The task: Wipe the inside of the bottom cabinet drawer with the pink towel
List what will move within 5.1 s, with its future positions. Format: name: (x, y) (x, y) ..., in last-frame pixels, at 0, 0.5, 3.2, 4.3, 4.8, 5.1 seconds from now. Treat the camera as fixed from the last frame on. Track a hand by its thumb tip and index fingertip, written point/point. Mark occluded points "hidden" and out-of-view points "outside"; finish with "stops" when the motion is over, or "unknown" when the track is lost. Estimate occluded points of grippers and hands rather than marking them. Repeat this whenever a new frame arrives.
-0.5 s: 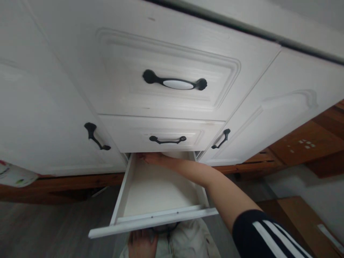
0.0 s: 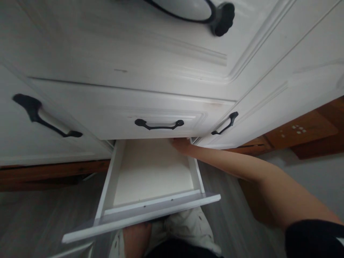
pink towel with red print: (174, 142) (187, 172) (183, 147) (158, 201) (158, 199) (156, 204)
white drawer with black handle: (149, 186) (149, 186) (156, 151) (159, 157) stops
left hand: (142, 223)/(147, 218) (145, 218)/(145, 210) (152, 186)/(149, 175) unknown
right hand: (171, 147)/(171, 141) (188, 191)/(191, 190) (187, 158)/(178, 154) (170, 198)/(164, 190) (169, 202)/(166, 192) (171, 204)/(168, 193)

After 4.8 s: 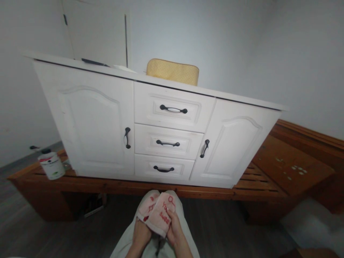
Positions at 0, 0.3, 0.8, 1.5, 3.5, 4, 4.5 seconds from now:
pink towel with red print: (157, 211) (155, 214) (161, 218) (160, 217) (162, 218) (163, 216) (160, 219)
left hand: (154, 219)/(157, 209) (151, 212)/(148, 200) (147, 203)/(148, 199) (149, 209)/(140, 196) (148, 222)/(143, 235) (146, 217)/(139, 232) (139, 224)/(131, 238)
right hand: (166, 209)/(164, 205) (167, 211)/(166, 205) (175, 207)/(181, 195) (170, 226)/(170, 208) (185, 221)/(191, 228) (188, 220)/(189, 225) (188, 224)/(190, 231)

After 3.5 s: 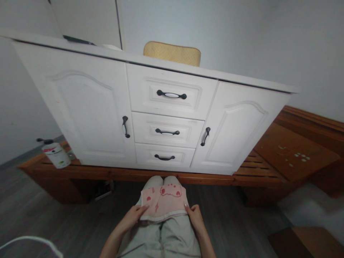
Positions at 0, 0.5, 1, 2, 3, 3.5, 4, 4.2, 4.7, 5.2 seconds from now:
pink towel with red print: (164, 201) (164, 200) (163, 202) (155, 202) (153, 203) (165, 183) (167, 192) (172, 191) (168, 195) (167, 196)
left hand: (150, 205)/(146, 216) (148, 200)/(142, 213) (142, 206)/(136, 217) (144, 192)/(144, 193) (151, 198)/(150, 185) (159, 187)/(151, 174) (164, 200)/(156, 186) (152, 198)/(148, 189) (152, 202)/(151, 192) (147, 205)/(150, 192)
right hand: (186, 204)/(191, 210) (189, 202)/(190, 207) (189, 206)/(191, 212) (146, 211)/(145, 193) (163, 195)/(167, 187) (180, 189)/(165, 185) (169, 194)/(171, 188) (173, 194)/(175, 188) (171, 198)/(172, 191) (171, 202)/(170, 191)

